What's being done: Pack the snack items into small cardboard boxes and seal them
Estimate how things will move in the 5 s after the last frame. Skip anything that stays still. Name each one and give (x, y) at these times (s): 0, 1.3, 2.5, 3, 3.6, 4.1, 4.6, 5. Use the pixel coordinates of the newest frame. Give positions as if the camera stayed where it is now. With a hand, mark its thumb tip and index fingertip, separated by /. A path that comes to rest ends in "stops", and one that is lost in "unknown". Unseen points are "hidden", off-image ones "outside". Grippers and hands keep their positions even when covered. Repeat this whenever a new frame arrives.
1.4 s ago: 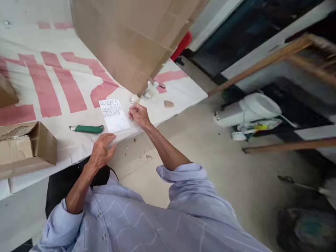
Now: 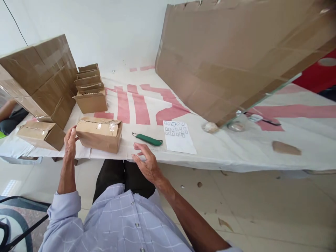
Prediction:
small cardboard box: (99, 134) (117, 144) (113, 144) (114, 142) stops
green utility knife: (148, 139) (154, 124) hidden (148, 142) hidden hidden hidden hidden
left hand: (74, 128)/(77, 127) (104, 155)/(102, 139) (100, 156)/(97, 138) (100, 154)/(95, 131) (90, 147)/(95, 131) (103, 156)/(97, 129) (106, 147)/(101, 132) (107, 144)/(103, 135)
right hand: (132, 154)/(131, 144) (152, 126)/(151, 131) unknown

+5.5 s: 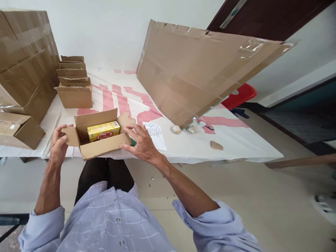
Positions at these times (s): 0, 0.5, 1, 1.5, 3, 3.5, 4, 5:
small cardboard box: (100, 137) (97, 135) (100, 135) (101, 134) (102, 133) (98, 126) (87, 112) (95, 110)
yellow snack box: (103, 131) (103, 131) (103, 131) (103, 131) (104, 129) (111, 123) (121, 114) (104, 137)
left hand: (67, 136)/(66, 127) (75, 139)/(71, 130) (74, 142)/(72, 131) (85, 151)/(73, 127) (92, 149)/(77, 124) (88, 137)/(76, 115) (82, 130)/(66, 112) (96, 138)/(94, 137)
right hand: (119, 146)/(120, 130) (115, 145)/(117, 129) (116, 147)/(119, 129) (114, 148)/(115, 135) (111, 132)/(112, 127) unknown

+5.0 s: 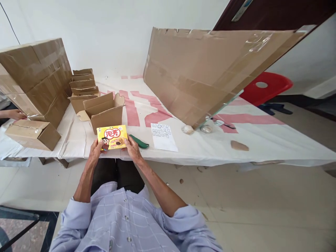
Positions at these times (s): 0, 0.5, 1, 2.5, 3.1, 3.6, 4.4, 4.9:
small cardboard box: (104, 113) (104, 113) (104, 113) (109, 114) (93, 144) (85, 147) (85, 124) (84, 119)
yellow snack box: (112, 138) (113, 136) (114, 122) (143, 129) (121, 115) (95, 108) (93, 102) (93, 102)
left hand: (105, 139)/(104, 139) (105, 137)/(104, 137) (98, 126)/(101, 121) (104, 125)/(101, 119) (73, 161)/(78, 154) (63, 163)/(67, 158) (73, 137)/(69, 135) (85, 137)/(81, 141)
right hand: (123, 138)/(121, 132) (123, 137)/(121, 132) (129, 126)/(129, 113) (149, 138)/(154, 135) (130, 123)/(136, 121) (102, 118)/(106, 113) (112, 122)/(111, 120) (111, 121)/(109, 118)

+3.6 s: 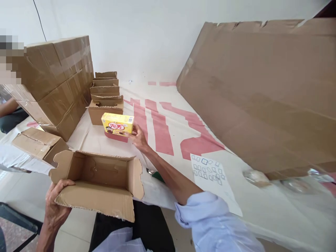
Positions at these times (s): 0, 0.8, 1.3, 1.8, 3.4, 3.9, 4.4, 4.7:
small cardboard box: (98, 182) (102, 143) (102, 136) (101, 126) (104, 104) stops
green utility knife: (157, 176) (157, 176) (157, 176) (157, 176) (164, 174) (163, 170) (169, 171) (165, 172)
yellow snack box: (118, 125) (116, 117) (116, 117) hidden hidden hidden hidden hidden
left hand: (67, 195)/(73, 188) (84, 157)/(80, 154) (99, 159)/(93, 162) (108, 143)/(104, 148) unknown
right hand: (123, 134)/(127, 127) (133, 139)/(133, 136) (134, 140)/(131, 135) (127, 136)/(124, 134) (169, 180)/(164, 172) (169, 177)/(165, 171) (169, 175)/(169, 172) (168, 177)/(168, 175)

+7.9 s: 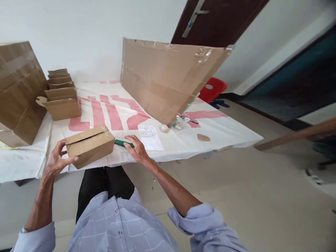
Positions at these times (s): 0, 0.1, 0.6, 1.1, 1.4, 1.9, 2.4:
small cardboard box: (90, 146) (90, 147) (91, 152) stops
left hand: (78, 156)/(70, 143) (79, 157)/(70, 144) (75, 165)/(72, 150) (75, 159)/(76, 147) stops
right hand: (124, 143)/(122, 139) (120, 143)/(118, 138) (111, 144)/(109, 141) (109, 144)/(106, 139) (109, 143)/(107, 139) (109, 140)/(109, 144) (109, 136)/(112, 141)

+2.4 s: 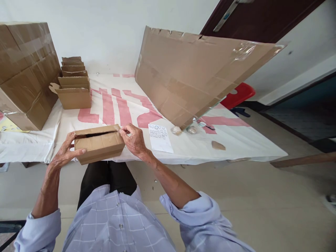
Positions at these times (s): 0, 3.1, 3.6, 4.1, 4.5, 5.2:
right hand: (120, 129)/(122, 135) (181, 128)/(178, 127) (177, 126)/(177, 124) (175, 126)/(174, 123) (176, 130)/(174, 124) (143, 126)/(139, 118)

